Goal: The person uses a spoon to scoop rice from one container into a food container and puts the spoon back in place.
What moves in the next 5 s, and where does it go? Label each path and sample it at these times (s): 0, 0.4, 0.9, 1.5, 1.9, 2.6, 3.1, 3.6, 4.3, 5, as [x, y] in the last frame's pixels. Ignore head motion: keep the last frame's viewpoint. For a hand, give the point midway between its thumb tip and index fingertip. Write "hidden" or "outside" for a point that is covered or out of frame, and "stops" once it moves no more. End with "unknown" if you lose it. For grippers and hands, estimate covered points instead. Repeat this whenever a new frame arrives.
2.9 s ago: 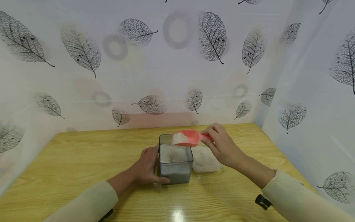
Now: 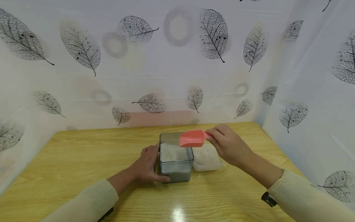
red plastic scoop: [195, 138] [182, 142] [178, 145] [171, 150] [171, 149] stops
right hand: [206, 137] [190, 139] [185, 142] [176, 148] [178, 147] [178, 150] [179, 152] [179, 152] [179, 150] [178, 149]

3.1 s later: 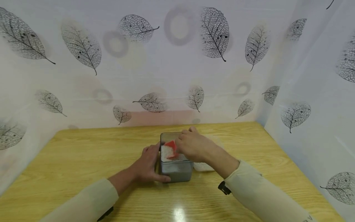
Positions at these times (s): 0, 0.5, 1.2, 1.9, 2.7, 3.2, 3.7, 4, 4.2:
red plastic scoop: [171, 149] [172, 149] [172, 147] [173, 146] [175, 145] [177, 143] [181, 143] [188, 140] [192, 138]
right hand: [179, 151] [179, 152] [180, 149] [178, 148] [181, 145] [185, 143] [191, 143] [198, 140] [203, 138]

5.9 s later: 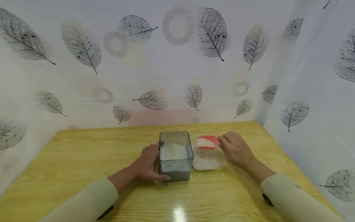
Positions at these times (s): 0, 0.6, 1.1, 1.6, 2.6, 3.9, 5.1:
red plastic scoop: [209, 142] [208, 143] [207, 143] [207, 143] [206, 142] [204, 146] [215, 128]
right hand: [218, 142] [216, 142] [215, 143] [215, 143] [214, 144] [216, 146] [227, 127]

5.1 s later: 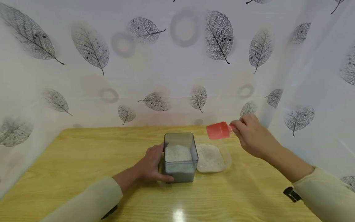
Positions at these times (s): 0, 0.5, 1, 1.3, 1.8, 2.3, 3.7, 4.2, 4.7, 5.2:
red plastic scoop: [220, 130] [199, 135] [186, 148] [183, 151] [179, 155] [178, 156] [180, 151] [182, 148] [195, 134] [218, 136]
right hand: [232, 129] [212, 130] [192, 138] [189, 143] [185, 155] [184, 157] [187, 150] [192, 145] [207, 135] [226, 135]

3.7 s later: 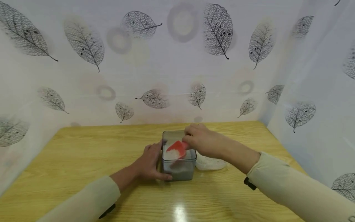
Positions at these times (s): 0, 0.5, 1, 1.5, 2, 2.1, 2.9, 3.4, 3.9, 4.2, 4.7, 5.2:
red plastic scoop: [178, 149] [180, 147] [194, 133] [217, 134] [219, 137] [218, 135] [184, 144] [175, 152] [174, 151] [175, 149] [176, 146] [181, 142]
right hand: [185, 149] [190, 144] [206, 133] [226, 133] [228, 135] [225, 132] [190, 137] [179, 155] [179, 154] [180, 147] [183, 142] [190, 141]

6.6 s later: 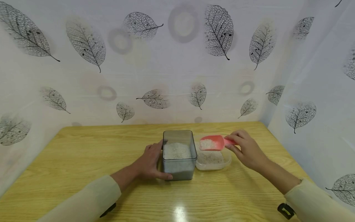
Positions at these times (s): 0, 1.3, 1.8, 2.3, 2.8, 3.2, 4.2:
red plastic scoop: [215, 143] [214, 128] [188, 139] [186, 150] [185, 153] [183, 157] [178, 155]
right hand: [225, 144] [225, 127] [195, 130] [188, 141] [188, 146] [187, 151] [181, 149]

